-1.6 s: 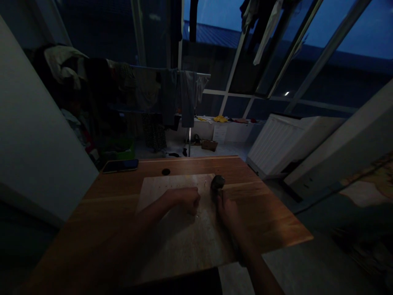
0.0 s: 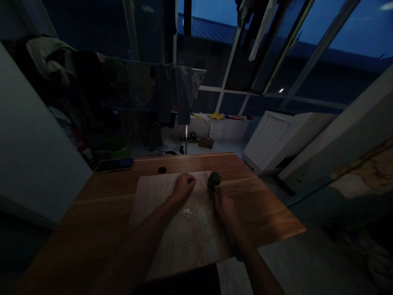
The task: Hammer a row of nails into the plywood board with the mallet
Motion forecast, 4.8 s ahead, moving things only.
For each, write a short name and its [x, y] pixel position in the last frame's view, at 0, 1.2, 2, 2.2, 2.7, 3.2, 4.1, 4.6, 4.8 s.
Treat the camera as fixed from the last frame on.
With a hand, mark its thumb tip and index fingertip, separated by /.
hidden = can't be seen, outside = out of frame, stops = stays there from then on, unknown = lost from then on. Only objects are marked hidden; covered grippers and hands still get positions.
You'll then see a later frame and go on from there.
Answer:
dark-headed mallet: [216, 188] [204, 178] [212, 191] stops
small steel nail: hidden hidden hidden hidden [190, 196] [187, 179] stops
left hand: [193, 182]/[195, 183] [193, 182]/[196, 183] [188, 213]/[189, 208] [188, 216]/[189, 213] [183, 196]/[190, 199] [184, 181]/[189, 180] stops
right hand: [216, 194]/[215, 191] [205, 187]/[203, 182] [213, 199]/[210, 193] stops

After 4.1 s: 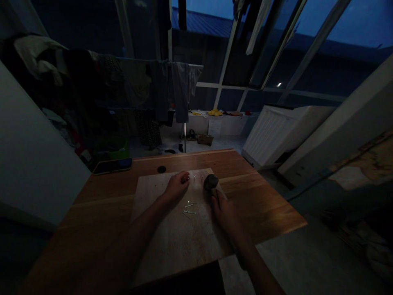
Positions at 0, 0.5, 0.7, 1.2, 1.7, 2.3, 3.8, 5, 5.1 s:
left hand: [188, 181]/[191, 175] [188, 180]/[189, 174] [187, 180]/[189, 175] [187, 180]/[189, 176] [188, 180]/[189, 176] [188, 179]/[189, 176] [188, 186]/[191, 180] [181, 190]/[184, 190] [178, 183]/[182, 185]

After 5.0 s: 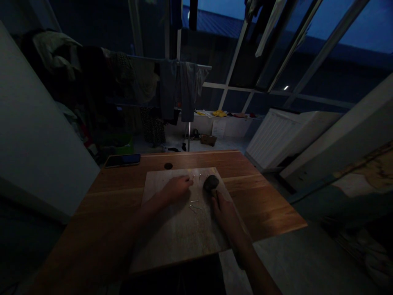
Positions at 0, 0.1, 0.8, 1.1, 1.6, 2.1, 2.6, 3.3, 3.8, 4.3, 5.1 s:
dark-headed mallet: [212, 189] [212, 189] [213, 189] [213, 189] [208, 186] [193, 174] [206, 185] stops
small steel nail: [192, 184] [187, 178] [189, 173] [187, 174] stops
left hand: [187, 186]/[190, 187] [184, 180]/[187, 182] [185, 177]/[189, 177] [186, 178]/[188, 173] [186, 178]/[187, 172] [186, 178]/[188, 174] [187, 178]/[187, 172] [195, 199]/[198, 200] [175, 179]/[179, 181] [176, 178]/[179, 179] [180, 178]/[182, 173]
right hand: [214, 197]/[210, 191] [214, 197]/[210, 191] [214, 197]/[210, 192] [214, 197]/[210, 193] [209, 194]/[205, 189] [194, 184]/[193, 178] [208, 193]/[205, 189] stops

